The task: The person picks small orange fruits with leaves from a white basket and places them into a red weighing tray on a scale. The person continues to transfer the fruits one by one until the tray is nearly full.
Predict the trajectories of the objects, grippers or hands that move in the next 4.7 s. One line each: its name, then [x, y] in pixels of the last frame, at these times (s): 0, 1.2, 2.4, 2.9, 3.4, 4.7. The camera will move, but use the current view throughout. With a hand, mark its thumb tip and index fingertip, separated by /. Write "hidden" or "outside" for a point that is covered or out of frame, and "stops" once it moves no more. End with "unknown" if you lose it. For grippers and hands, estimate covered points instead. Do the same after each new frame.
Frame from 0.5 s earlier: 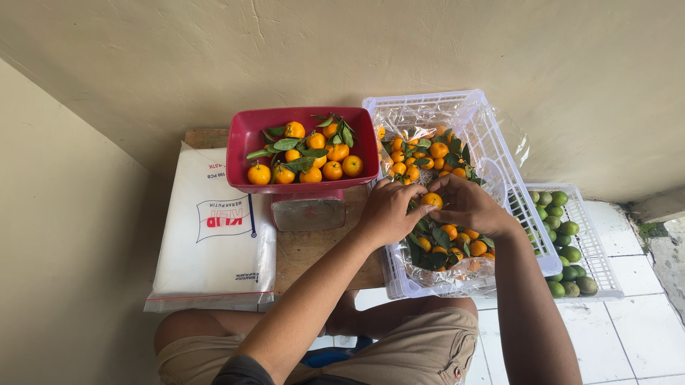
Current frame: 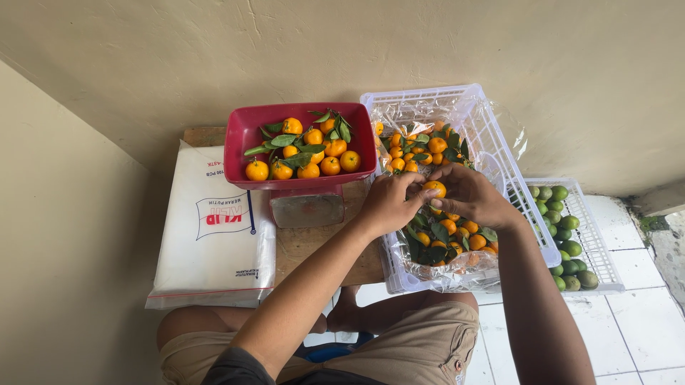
small orange fruit: [435, 190] [431, 204] [266, 139] [256, 148] stops
left hand: [433, 189]/[425, 182] [430, 199]/[424, 195] [234, 147]/[247, 133] [227, 147]/[237, 130] [375, 178]/[389, 168] [412, 205]/[406, 202]
right hand: [427, 205]/[424, 178] [447, 219]/[414, 189] [269, 148]/[258, 129] [282, 138]/[266, 124] [443, 162]/[439, 146] [409, 227]/[412, 217]

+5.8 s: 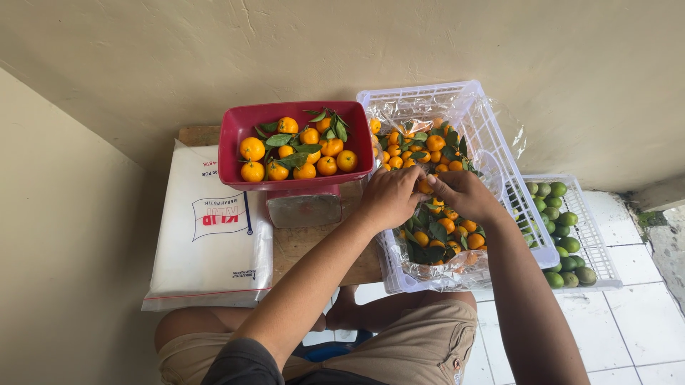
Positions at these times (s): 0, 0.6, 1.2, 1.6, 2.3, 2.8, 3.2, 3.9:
small orange fruit: [425, 186] [430, 180] [417, 152] [293, 132] [254, 124] stops
left hand: [423, 193]/[421, 178] [432, 185]/[425, 173] [370, 180]/[372, 163] [217, 144]/[225, 119] [229, 156]/[228, 130] [298, 159]/[305, 142] [409, 219]/[417, 212] [407, 227]/[404, 222]
right hand: [429, 176]/[432, 197] [432, 184]/[427, 173] [415, 164]/[429, 148] [295, 145]/[292, 122] [275, 122]/[271, 111] [419, 136]/[419, 129] [431, 177]/[429, 166] [404, 231]/[408, 222]

